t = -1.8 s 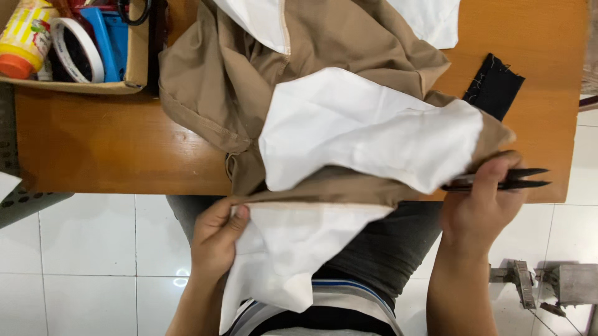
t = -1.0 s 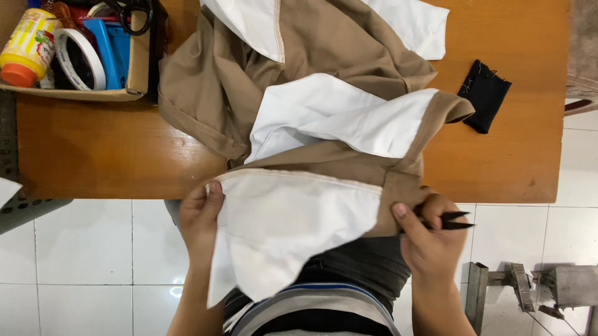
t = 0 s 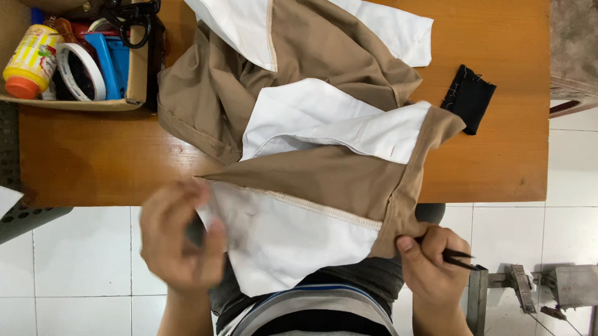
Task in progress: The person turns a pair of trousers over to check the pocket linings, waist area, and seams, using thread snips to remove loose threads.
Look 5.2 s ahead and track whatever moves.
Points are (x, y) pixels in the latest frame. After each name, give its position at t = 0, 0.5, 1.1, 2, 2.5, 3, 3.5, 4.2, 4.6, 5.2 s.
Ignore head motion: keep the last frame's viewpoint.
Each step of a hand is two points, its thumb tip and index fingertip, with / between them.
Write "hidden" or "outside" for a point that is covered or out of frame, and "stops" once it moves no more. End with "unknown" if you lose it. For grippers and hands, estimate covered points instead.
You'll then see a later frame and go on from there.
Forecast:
brown trousers with white pocket linings: (304, 138) (306, 143) (305, 144) (300, 144) (298, 149) stops
black thread snips: (447, 255) (455, 268) (442, 265) (425, 260) (423, 283) (408, 265) (375, 295) (372, 285) (369, 282) (368, 279)
left hand: (216, 220)/(201, 200) (285, 249)/(301, 217) (326, 242)/(333, 239) outside (328, 275)/(356, 258) (339, 280)/(358, 276) (347, 271)/(354, 270) (348, 271)/(353, 276) stops
right hand: (403, 242)/(436, 264) (399, 245)/(444, 273) (329, 287)/(357, 309) (385, 247)/(418, 271) (376, 266)/(408, 292) (368, 253)/(401, 275) (365, 285)/(387, 266) (369, 279)/(382, 267) (369, 279)/(376, 267) (371, 278)/(371, 265)

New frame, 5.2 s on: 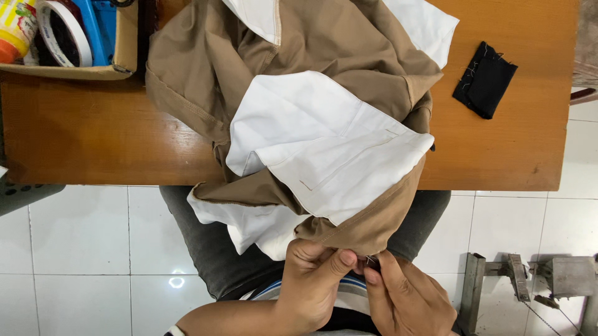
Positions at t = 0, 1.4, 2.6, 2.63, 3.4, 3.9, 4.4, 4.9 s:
black thread snips: (374, 265) (386, 264) (378, 260) (377, 260) (370, 262) (368, 261) (366, 259) (363, 256)
left hand: (353, 254)/(357, 262) (344, 247)/(349, 264) (333, 250)/(345, 235) (334, 249)/(346, 235) (336, 243)/(341, 253) (336, 242)/(343, 255) (336, 240)/(344, 245) (336, 238)/(342, 248)
right hand: (377, 265)/(378, 251) (381, 268)/(370, 257) (372, 263)/(380, 242) (371, 265)/(379, 243) (365, 266)/(369, 243) (364, 265)/(367, 242) (363, 261)/(368, 243) (361, 257)/(366, 241)

